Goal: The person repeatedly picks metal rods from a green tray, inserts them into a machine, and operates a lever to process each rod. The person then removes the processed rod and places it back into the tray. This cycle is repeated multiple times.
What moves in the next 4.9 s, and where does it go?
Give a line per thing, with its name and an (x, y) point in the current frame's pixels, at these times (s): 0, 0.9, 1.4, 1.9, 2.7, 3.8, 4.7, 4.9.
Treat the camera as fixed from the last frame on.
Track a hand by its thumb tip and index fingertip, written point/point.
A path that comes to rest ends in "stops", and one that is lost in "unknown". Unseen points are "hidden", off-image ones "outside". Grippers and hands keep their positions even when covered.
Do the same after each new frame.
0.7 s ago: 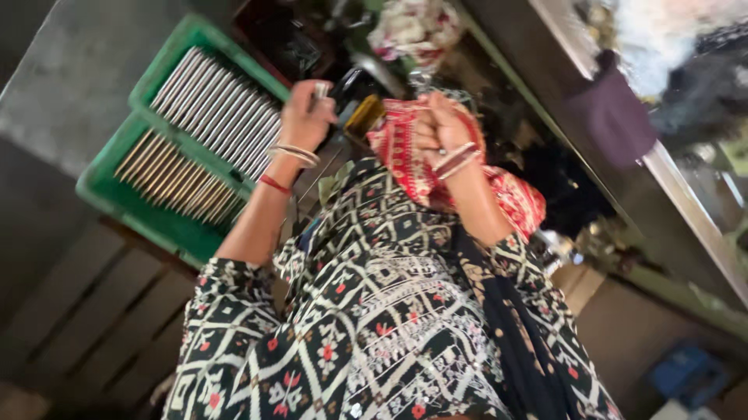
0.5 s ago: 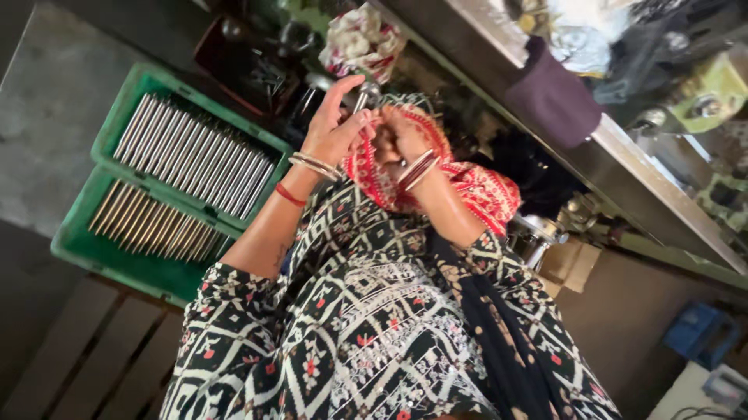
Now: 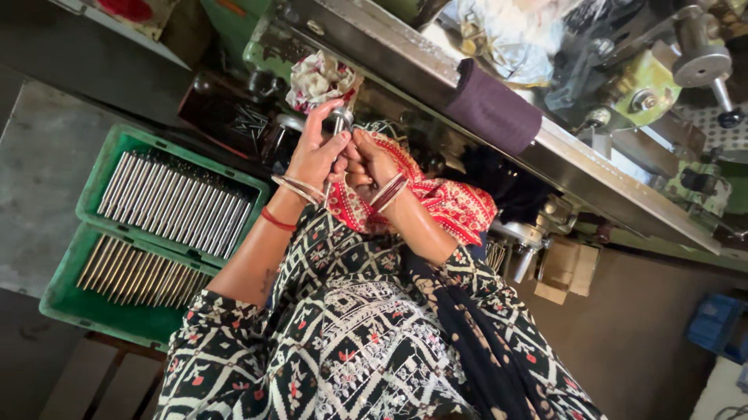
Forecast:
steel rod: (339, 126) (313, 144) (362, 164) outside outside outside outside outside
small metal clamp ring: (341, 117) (344, 159) (385, 178) (454, 80) outside outside outside outside
metal lever with black knob: (721, 96) (721, 96) (721, 96) (721, 96) (689, 71) (689, 72) stops
left hand: (346, 136)/(339, 104) (369, 150)/(351, 154) (391, 174)/(386, 169) outside outside outside outside outside
right hand: (359, 128)/(355, 150) (357, 152)/(365, 181) (395, 178)/(389, 192) (705, 132)/(704, 134) (694, 106)/(701, 101) (703, 99)/(704, 99) (699, 106)/(705, 99) (697, 104)/(690, 108)

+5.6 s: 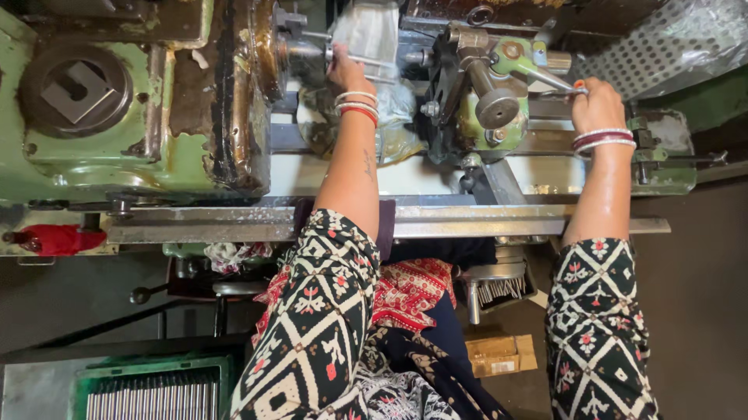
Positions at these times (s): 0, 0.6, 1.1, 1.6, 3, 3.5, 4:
steel rod: (367, 77) (369, 76) (385, 81) (87, 234) (211, 337) hidden hidden
metal lever with black knob: (543, 76) (545, 88) (552, 89) (552, 89) hidden hidden hidden
left hand: (330, 34)/(342, 41) (322, 24)/(333, 23) (406, 74)/(392, 68) (99, 211)/(67, 215) (215, 329)/(203, 326) outside (110, 417)/outside
right hand: (581, 90)/(578, 89) (599, 111)/(597, 94) (538, 222)/(540, 215) (461, 274)/(455, 266) (250, 269)/(250, 274) (266, 278)/(267, 283) (271, 273)/(272, 277)

